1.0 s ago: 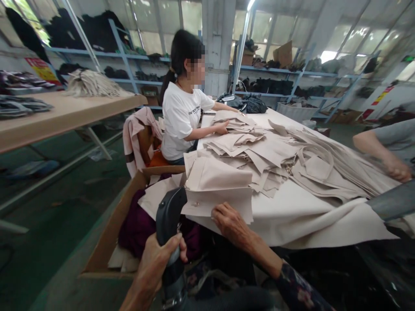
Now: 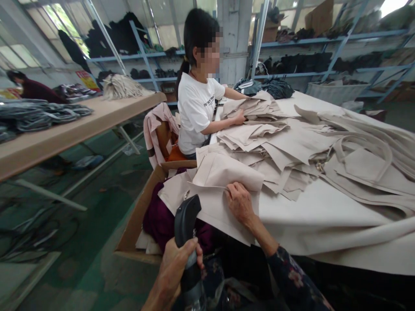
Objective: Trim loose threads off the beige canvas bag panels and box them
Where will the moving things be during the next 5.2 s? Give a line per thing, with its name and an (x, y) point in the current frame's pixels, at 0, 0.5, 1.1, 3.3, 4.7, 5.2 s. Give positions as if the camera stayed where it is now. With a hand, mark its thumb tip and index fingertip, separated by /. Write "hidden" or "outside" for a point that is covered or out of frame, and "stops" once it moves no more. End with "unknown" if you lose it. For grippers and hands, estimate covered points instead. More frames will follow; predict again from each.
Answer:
black thread trimmer with hose: (185, 225) (187, 227) (177, 220) hidden (220, 179) (211, 190)
beige canvas bag panel: (222, 192) (222, 193) (225, 190) (158, 230) stops
beige canvas bag panel: hidden hidden hidden (226, 196) (244, 211) (244, 218)
left hand: (199, 236)/(199, 251) (203, 236)/(203, 251) (194, 226)/(195, 239) unknown
right hand: (228, 191)/(227, 193) (228, 191)/(227, 193) (227, 192)/(228, 193) (252, 200)/(250, 206) (249, 182)/(242, 185) (262, 191)/(253, 185)

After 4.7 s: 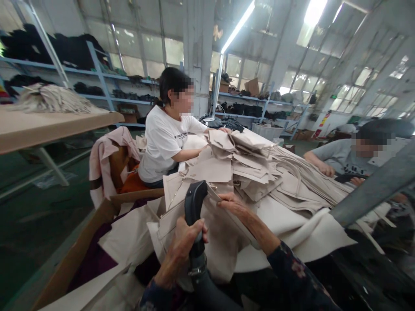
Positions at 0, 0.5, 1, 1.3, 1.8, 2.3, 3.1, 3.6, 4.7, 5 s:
black thread trimmer with hose: (194, 207) (187, 220) (172, 237) (189, 216) (196, 208) (189, 211) (191, 203) (197, 225) (199, 257) (199, 247)
beige canvas bag panel: (217, 235) (217, 242) (204, 239) (212, 235) (218, 234) (215, 236) (215, 232) (218, 248) (201, 264) (200, 265)
left hand: (205, 220)/(205, 231) (202, 234)/(201, 247) (189, 250)/(189, 267) (201, 226)/(201, 238) (205, 216)/(205, 220) (200, 219)/(199, 226) (203, 212)/(200, 215) (211, 242)/(207, 255) (213, 285)/(209, 305) (210, 268)/(209, 285)
right hand: (219, 207)/(214, 210) (230, 213)/(222, 209) (235, 220)/(229, 214) (234, 225)/(231, 215) (237, 233)/(233, 223) (238, 236)/(234, 225) (234, 241)/(230, 225) (239, 224)/(238, 222) (231, 225)/(228, 223) (229, 232)/(225, 229)

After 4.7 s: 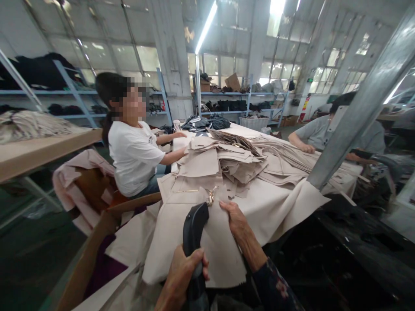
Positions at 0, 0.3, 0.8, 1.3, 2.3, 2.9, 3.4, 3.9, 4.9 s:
black thread trimmer with hose: (194, 231) (193, 223) (192, 215) (199, 220) (154, 248) (187, 239) (176, 214) (181, 205) (168, 218)
beige canvas bag panel: (198, 238) (197, 239) (202, 238) (199, 237) (202, 190) (203, 195) (201, 191) (203, 201) (208, 225)
left hand: (208, 248)/(207, 264) (205, 237)/(206, 250) (204, 229)/(204, 240) (209, 234)/(210, 246) (177, 254)/(179, 270) (201, 247)/(202, 262) (192, 220)/(194, 232) (195, 214)/(193, 221) (185, 225)/(186, 238)
right hand: (219, 202)/(218, 202) (218, 208)/(216, 208) (221, 210)/(219, 209) (220, 206)/(218, 207) (192, 213)/(188, 215) (218, 226)/(211, 220) (205, 194)/(199, 191) unknown

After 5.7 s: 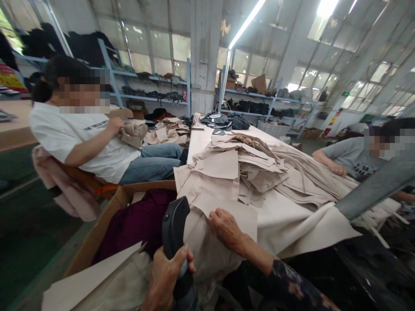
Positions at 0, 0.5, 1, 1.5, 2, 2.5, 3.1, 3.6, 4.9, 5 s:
black thread trimmer with hose: (174, 229) (177, 228) (167, 235) (179, 244) (192, 231) (185, 246) (203, 231) (190, 234) hidden hidden
beige canvas bag panel: (214, 238) (220, 229) (242, 185) (224, 204) (227, 204) (234, 204) (241, 199) (243, 200) (205, 207) (200, 204)
left hand: (193, 243)/(190, 258) (198, 244)/(195, 258) (188, 250)/(188, 268) (197, 259)/(197, 277) (206, 242)/(207, 255) (203, 259)/(205, 276) (215, 243)/(218, 252) (203, 243)/(205, 253) unknown
right hand: (211, 219)/(210, 218) (223, 204)/(223, 208) (219, 183)/(211, 172) (210, 230)/(206, 227) (210, 238)/(207, 241) (209, 229)/(202, 217) (211, 229)/(212, 214) (211, 228)/(213, 213) (210, 178)/(208, 182) (203, 177)/(201, 181)

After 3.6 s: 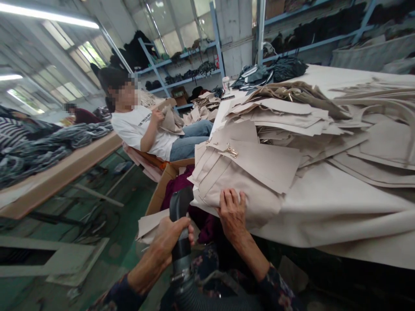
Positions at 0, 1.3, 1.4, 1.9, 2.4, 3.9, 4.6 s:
black thread trimmer with hose: (180, 209) hidden hidden hidden (188, 184) (210, 175) (202, 182)
beige canvas bag panel: (246, 180) (203, 192) (198, 189) (142, 210) stops
beige canvas bag panel: (230, 136) (230, 136) (230, 136) (218, 168) (212, 196) (221, 211) (205, 215)
right hand: (218, 205)/(220, 191) (216, 154)/(215, 158) (208, 152)/(208, 157) (219, 148)/(216, 148) (218, 163)/(213, 168) (229, 181)/(228, 184) (203, 190)/(208, 188)

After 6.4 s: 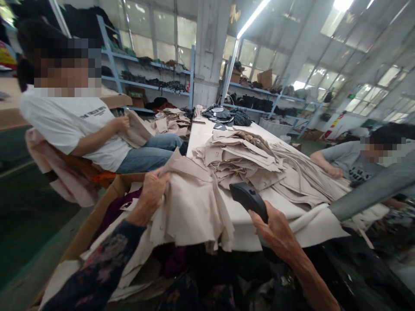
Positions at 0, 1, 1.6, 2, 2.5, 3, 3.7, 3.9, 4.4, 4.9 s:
black thread trimmer with hose: (250, 200) (258, 217) (264, 192) (286, 208) (261, 222) (249, 215) (246, 210) (262, 195) (250, 197) (243, 186)
beige canvas bag panel: (189, 206) (154, 213) stops
beige canvas bag panel: hidden (203, 188) (203, 191) (209, 184) (206, 198) (206, 200) (204, 198) (207, 197) (207, 206) (218, 234)
left hand: (176, 172)/(178, 170) (213, 197)/(217, 192) (217, 200)/(218, 203) (231, 191)/(232, 194) (226, 221)/(232, 215) (227, 220)/(232, 216) (227, 222)/(231, 221) (227, 222)/(230, 224) (218, 173)/(218, 174) (222, 198)/(226, 190)
right hand: (253, 212)/(254, 213) (262, 229)/(263, 230) (264, 197)/(268, 202) (287, 216)/(289, 222) (265, 233)/(268, 235) (251, 224)/(256, 224) (251, 217)/(256, 217) (262, 204)/(266, 206) (254, 207)/(255, 206) (244, 198)/(246, 197)

